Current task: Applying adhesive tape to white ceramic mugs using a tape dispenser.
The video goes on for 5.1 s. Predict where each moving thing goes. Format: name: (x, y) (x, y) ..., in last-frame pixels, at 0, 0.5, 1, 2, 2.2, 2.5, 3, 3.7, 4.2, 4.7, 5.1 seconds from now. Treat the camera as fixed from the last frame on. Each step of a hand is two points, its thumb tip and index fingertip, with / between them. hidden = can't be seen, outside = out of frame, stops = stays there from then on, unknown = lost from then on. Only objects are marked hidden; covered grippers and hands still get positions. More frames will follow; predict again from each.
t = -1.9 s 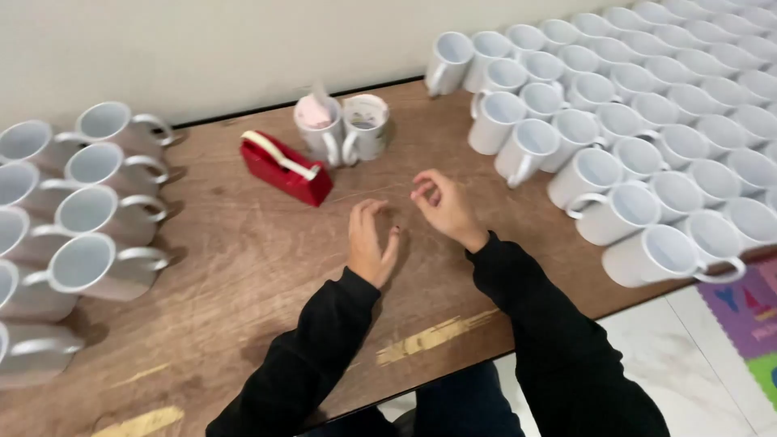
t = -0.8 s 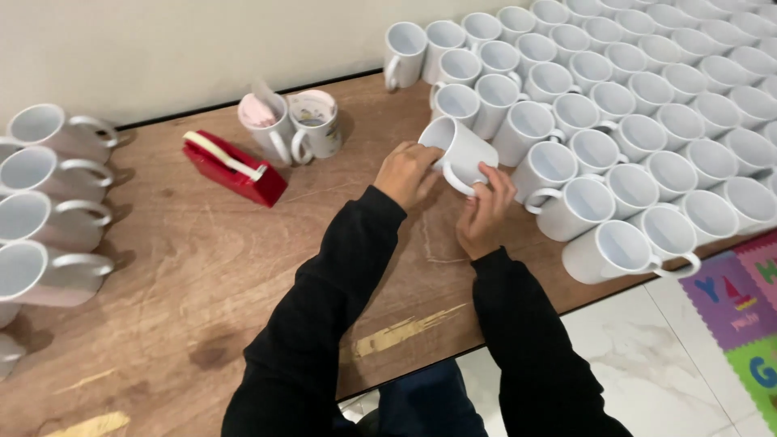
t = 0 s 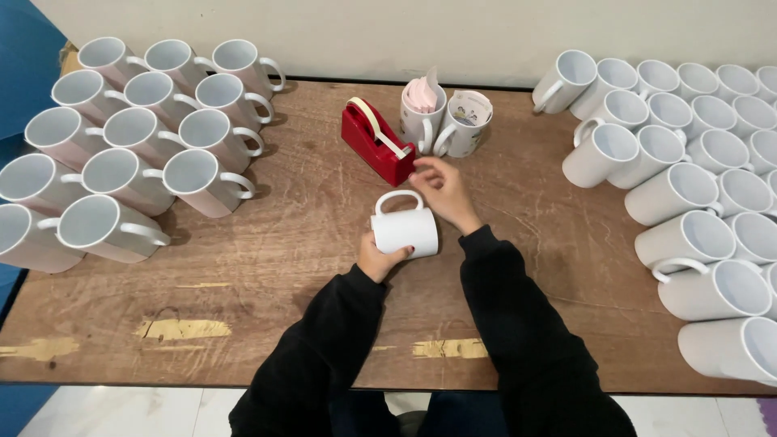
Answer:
pale pink transfer paper: hidden (432, 85) (440, 66) (406, 236) stops
left hand: (414, 249)/(391, 246) (415, 247)/(393, 244) (413, 250)/(402, 242) (405, 240)/(400, 237) (388, 233)/(368, 228) (404, 254)/(397, 215) (406, 260)/(398, 216) stops
right hand: (411, 178)/(414, 162) (431, 101)/(429, 98) (459, 73)/(455, 80) (414, 254)/(415, 217) (414, 252)/(416, 216) (415, 254)/(419, 216) (418, 255)/(420, 217) (420, 259)/(425, 209) (435, 240)/(433, 213) (437, 212)/(440, 190) (400, 148)/(398, 146)

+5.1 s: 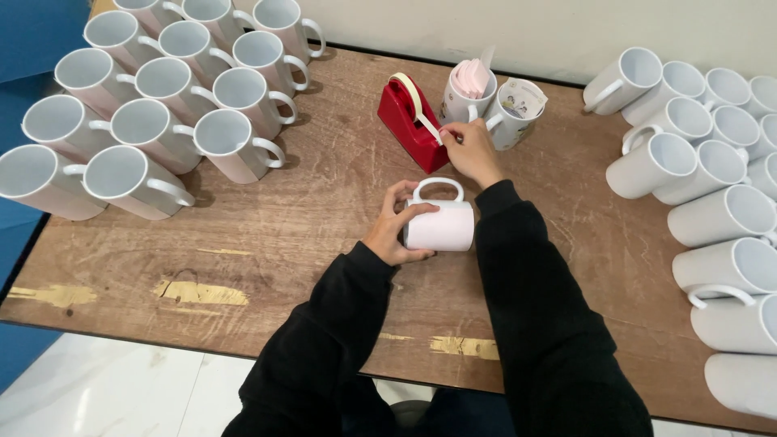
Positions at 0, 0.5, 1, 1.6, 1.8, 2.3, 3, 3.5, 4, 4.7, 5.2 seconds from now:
pale pink transfer paper: (439, 229) (437, 230) (440, 232) (438, 233) (438, 232) (435, 231) (428, 232) (436, 220) (439, 210) stops
piece of adhesive tape: hidden (446, 140) (454, 153) (448, 211) (446, 210) (442, 210) (441, 209) hidden hidden hidden hidden
left hand: (434, 254)/(436, 206) (432, 255)/(434, 207) (437, 256)/(437, 208) (434, 255)/(436, 208) (433, 255)/(435, 208) (432, 255)/(434, 210) (434, 254)/(435, 208) (437, 242)/(409, 185) (434, 232)/(427, 225) stops
right hand: (443, 133)/(440, 131) (449, 143)/(447, 142) (456, 150)/(456, 150) (461, 215)/(454, 207) (454, 214)/(450, 206) (439, 216)/(463, 193) (444, 219)/(438, 204) (436, 238)/(441, 200) (438, 230)/(442, 192) (441, 136)/(440, 134) (452, 147)/(452, 151)

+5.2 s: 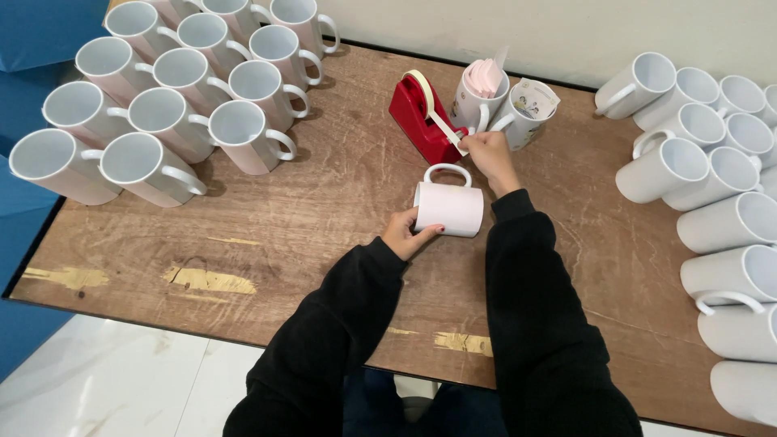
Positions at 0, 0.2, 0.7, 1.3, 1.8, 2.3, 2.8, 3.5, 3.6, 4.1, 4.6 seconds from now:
pale pink transfer paper: (449, 209) (450, 210) (449, 209) (450, 202) (450, 201) (450, 203) (450, 204) (450, 203) (451, 205) (450, 216) (434, 216)
piece of adhesive tape: (460, 147) (457, 149) (474, 151) (472, 229) (453, 223) (451, 225) (453, 224) (450, 225) (449, 226) hidden hidden
right hand: (462, 146)/(462, 150) (455, 144)/(455, 146) (477, 153)/(477, 150) (475, 226)/(487, 222) (458, 219)/(474, 225) (455, 218)/(463, 222) (450, 211)/(469, 185) (446, 227)/(466, 182) (447, 232)/(466, 183) (445, 243)/(464, 187) (451, 239)/(431, 167)

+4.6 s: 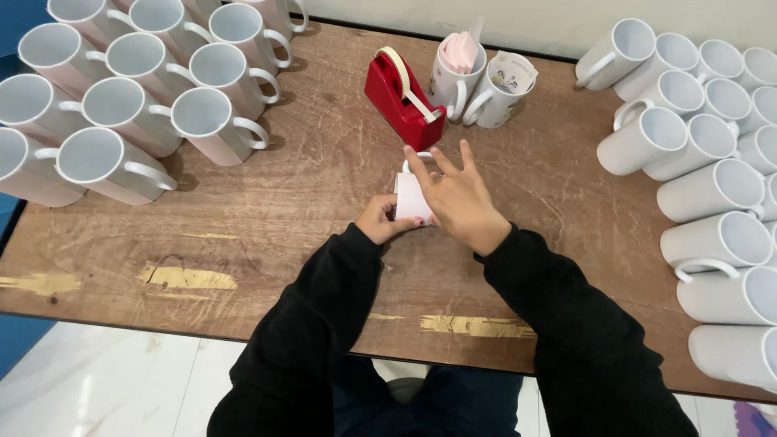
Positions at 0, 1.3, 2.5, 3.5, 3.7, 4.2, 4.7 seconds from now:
white ceramic mug: (419, 198) (428, 211) (425, 198) (418, 206) (420, 202) (426, 197) (425, 196)
pale pink transfer paper: (414, 198) (428, 220) hidden hidden hidden hidden hidden
printed transfer paper: (512, 72) (512, 72) (515, 71) (414, 188) (419, 186) (426, 188) (427, 190)
left hand: (424, 221)/(417, 212) (407, 189)/(410, 189) (414, 204)/(418, 194) (396, 184)/(411, 190) (405, 189)/(413, 192) (416, 193)/(391, 163) (429, 207)/(414, 171)
right hand: (432, 221)/(407, 148) (446, 181)/(441, 179) (517, 83)/(543, 70) (416, 199)/(411, 195) (414, 215)/(414, 191) (436, 203)/(445, 171) (436, 205)/(447, 168)

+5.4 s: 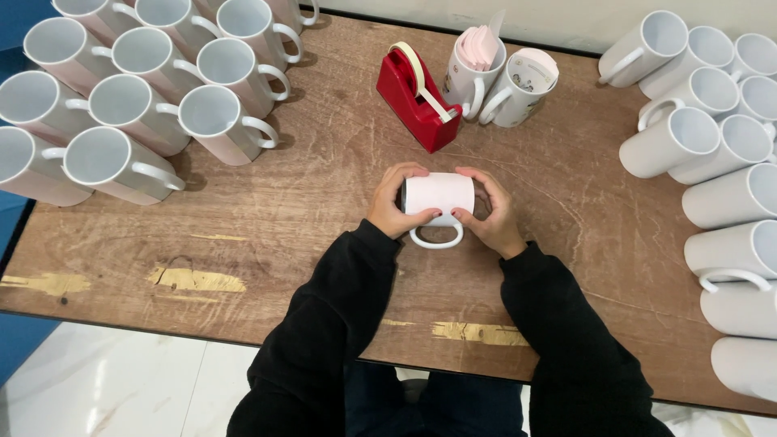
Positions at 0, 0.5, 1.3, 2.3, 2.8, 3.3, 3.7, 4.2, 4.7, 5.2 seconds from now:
piece of adhesive tape: hidden hidden (450, 111) (449, 171) (441, 173) (440, 172) (438, 172) (436, 177) hidden hidden
right hand: (450, 211)/(461, 173) (472, 177)/(478, 145) (453, 113)/(451, 112) (459, 173)/(451, 168) (450, 175)/(446, 169) (440, 179)/(442, 170) (438, 178)/(443, 169) (442, 181)/(437, 171) (464, 180)/(458, 152) (470, 167)/(474, 130)

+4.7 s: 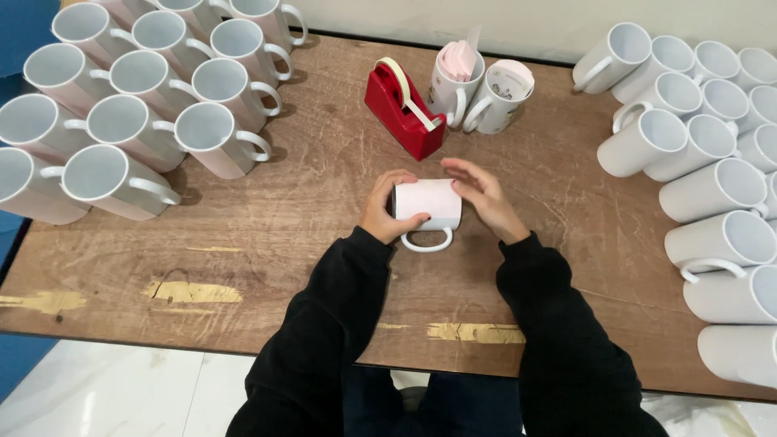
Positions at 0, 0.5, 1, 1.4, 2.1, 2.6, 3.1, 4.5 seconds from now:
piece of adhesive tape: hidden hidden hidden (433, 128) (443, 137) (449, 205) (435, 215) (433, 218)
right hand: (451, 182)/(444, 157) (456, 171)/(458, 136) (426, 121)/(425, 117) (433, 135)/(434, 134) (444, 137)/(445, 139) (448, 209)/(451, 197) (433, 218)/(450, 216) (430, 215)/(444, 187)

